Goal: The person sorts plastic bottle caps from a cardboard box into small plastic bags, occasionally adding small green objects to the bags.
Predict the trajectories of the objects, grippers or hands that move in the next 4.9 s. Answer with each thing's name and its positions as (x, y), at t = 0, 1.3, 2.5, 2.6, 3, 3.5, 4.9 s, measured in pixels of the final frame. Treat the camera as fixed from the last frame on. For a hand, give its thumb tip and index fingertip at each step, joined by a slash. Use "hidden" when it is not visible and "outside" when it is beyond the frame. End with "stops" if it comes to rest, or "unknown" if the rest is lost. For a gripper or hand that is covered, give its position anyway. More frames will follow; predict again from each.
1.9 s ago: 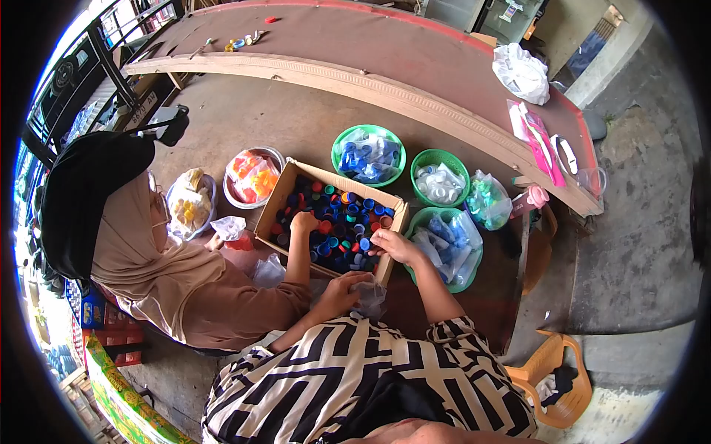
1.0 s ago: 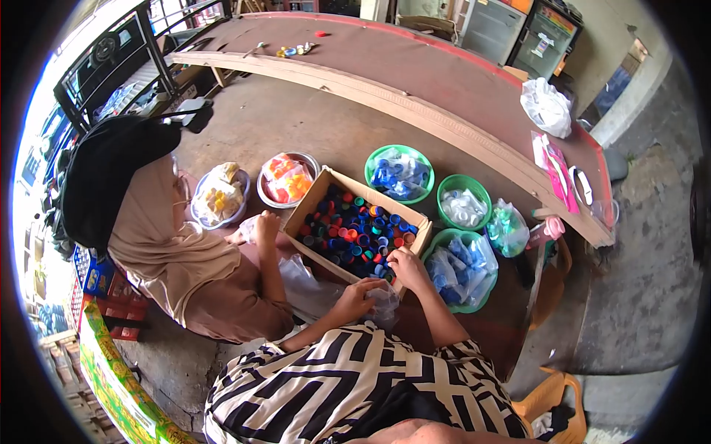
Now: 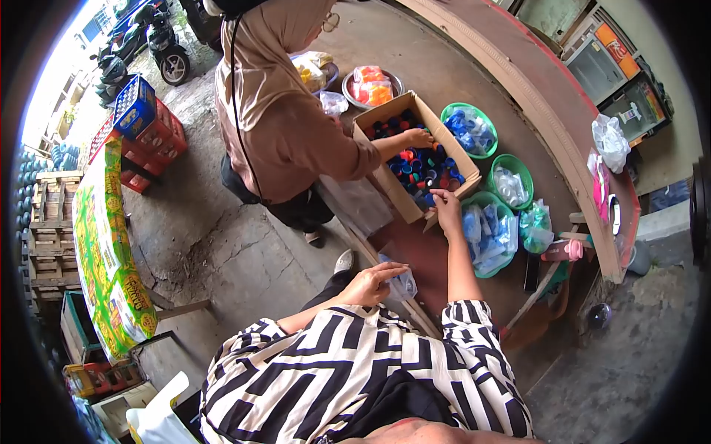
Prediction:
small clear plastic bag: (400, 280) (409, 271) (407, 275) (410, 279) (425, 291) (417, 257) (415, 207)
blue bottle cap: (431, 200) (458, 296) (446, 298) (442, 299) (424, 297) hidden hidden
left hand: (384, 285)/(407, 267) (377, 287)/(390, 280) (378, 290)/(388, 283) (388, 291)/(399, 280) (414, 293)/(433, 274) (401, 256)/(421, 236) (405, 197)/(426, 184)
right hand: (435, 192)/(430, 188) (455, 299)/(464, 287) (442, 301)/(452, 289) (438, 303)/(448, 292) (426, 302)/(428, 291) (453, 231)/(454, 223) (456, 177)/(452, 167)

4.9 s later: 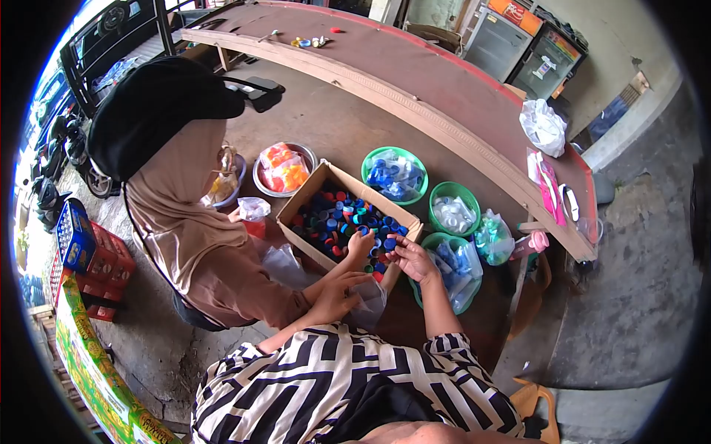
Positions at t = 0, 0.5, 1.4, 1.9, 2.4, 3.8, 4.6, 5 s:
left hand: (355, 295)/(370, 275) (357, 300)/(372, 280) (357, 303)/(372, 284) (358, 303)/(374, 285) (357, 293)/(372, 274) (350, 286)/(367, 270) (354, 279)/(367, 266) (346, 283)/(363, 268)
right hand: (397, 244)/(390, 233) (400, 241)/(399, 227) (383, 241)/(380, 241) (386, 231)/(384, 227) (402, 232)/(392, 232) (377, 225)/(382, 226) (374, 274)/(372, 273) (366, 243)/(367, 243)

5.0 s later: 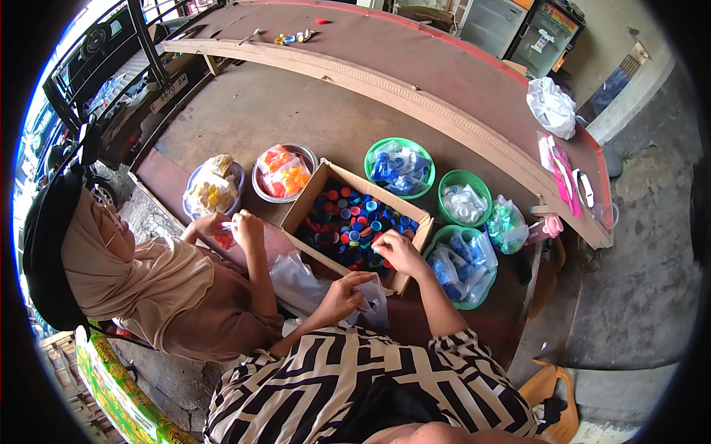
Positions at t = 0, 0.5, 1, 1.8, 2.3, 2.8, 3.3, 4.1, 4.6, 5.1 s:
small clear plastic bag: (372, 303) (369, 298) (372, 304) (369, 308) (366, 305) (370, 307) (369, 306) (374, 303) (386, 312) (408, 327)
blue bottle cap: hidden hidden (368, 250) (367, 306) hidden hidden hidden hidden hidden hidden
left hand: (358, 291)/(374, 274) (355, 291)/(372, 274) (359, 292)/(377, 277) (355, 297)/(371, 280) (352, 295)/(369, 277) (358, 293)/(372, 276) (357, 299)/(373, 281) (360, 294)/(377, 277) (375, 306)/(391, 288) (408, 329)/(423, 307)
right hand: (376, 246)/(377, 246) (362, 229)/(357, 224) (372, 243)/(379, 237) (368, 264)/(366, 259) (345, 246)/(345, 241) (384, 273)/(379, 269) (383, 247)/(382, 243) (386, 232)/(380, 230) (393, 329)/(382, 293) (404, 336)/(403, 315)

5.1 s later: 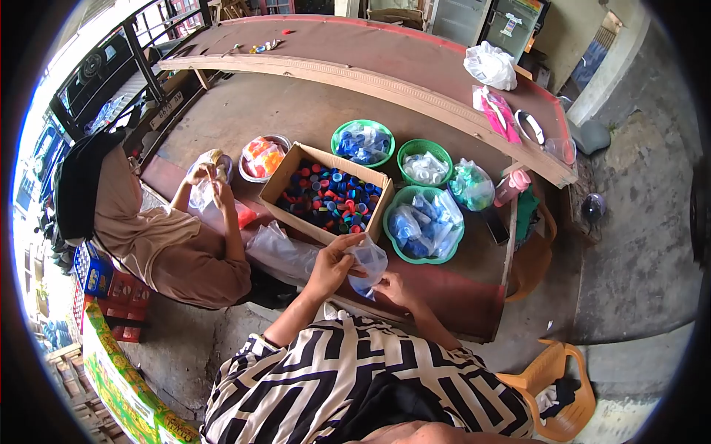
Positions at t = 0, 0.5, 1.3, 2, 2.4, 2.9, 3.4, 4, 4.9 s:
small clear plastic bag: (366, 270) (378, 286) (347, 249) (329, 230) (334, 229) (336, 233) (336, 239) (335, 248) (326, 245)
left hand: (351, 254)/(364, 234) (369, 286)/(379, 264) (333, 247)/(341, 226) (314, 230)/(325, 212) (318, 228)/(329, 212) (320, 235)/(331, 216) (321, 240)/(332, 222) (319, 246)/(330, 231) (312, 247)/(322, 229)
right hand: (371, 289)/(369, 269) (368, 290)/(367, 279) (346, 196)/(344, 187) (325, 200)/(313, 194) (302, 180)/(303, 162) (338, 201)/(333, 200) (329, 184)/(318, 179) (327, 189)/(320, 182) (308, 181)/(306, 181)

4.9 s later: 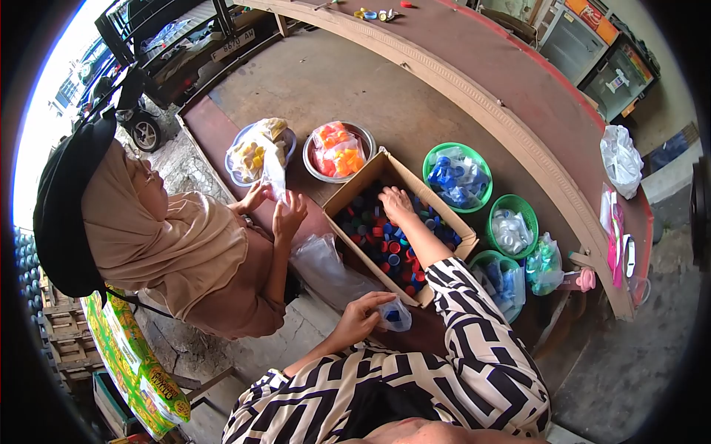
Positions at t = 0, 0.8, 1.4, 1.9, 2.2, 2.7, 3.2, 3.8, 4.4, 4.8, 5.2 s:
small clear plastic bag: (393, 315) (407, 307) (409, 311) (406, 306) (411, 310) (411, 309) (411, 306) (411, 311) (408, 311) (408, 305) (411, 303)
blue bottle cap: hidden hidden hidden (432, 250) (423, 287) hidden hidden hidden hidden hidden hidden
left hand: (376, 310)/(396, 295) (397, 287)/(414, 272) (397, 299)/(419, 284) (395, 291)/(416, 277) (404, 291)/(423, 279) (401, 297)/(422, 284) (399, 294)/(421, 281) (398, 301)/(422, 290) (396, 301)/(418, 290) (399, 290)/(418, 276) (403, 283)/(423, 270)
right hand: (384, 200)/(381, 197) (438, 262)/(433, 258) (426, 236)/(422, 231) (436, 244)/(433, 242) (428, 289)/(429, 279) (424, 254)/(422, 250) (417, 248)/(421, 242) (425, 246)/(426, 240) (430, 254)/(435, 248) (434, 265)/(439, 258) (431, 286)/(426, 278)

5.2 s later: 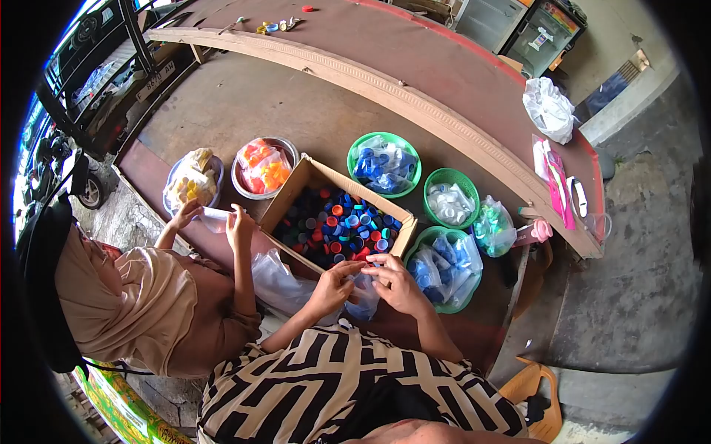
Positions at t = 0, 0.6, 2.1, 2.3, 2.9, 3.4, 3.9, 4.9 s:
small clear plastic bag: (362, 296) (365, 292) (362, 297) (361, 300) (362, 296) (362, 296) (365, 304) (394, 336)
blue bottle cap: hidden hidden (372, 260) (359, 285) hidden hidden hidden hidden
blue bottle cap: hidden hidden hidden hidden hidden (346, 232) (363, 243) hidden
left hand: (348, 280)/(365, 262) (348, 281)/(366, 266) (350, 284)/(366, 268) (349, 282)/(364, 266) (347, 287)/(366, 273) (347, 285)/(365, 270) (351, 297)/(370, 282) (392, 352)/(377, 293)
right hand: (376, 276)/(369, 269) (359, 230)/(363, 220) (383, 254)/(382, 251) (370, 283)/(370, 276) (327, 229)/(323, 227) (338, 238)/(346, 221) (350, 251)/(367, 235) (409, 331)/(413, 325)

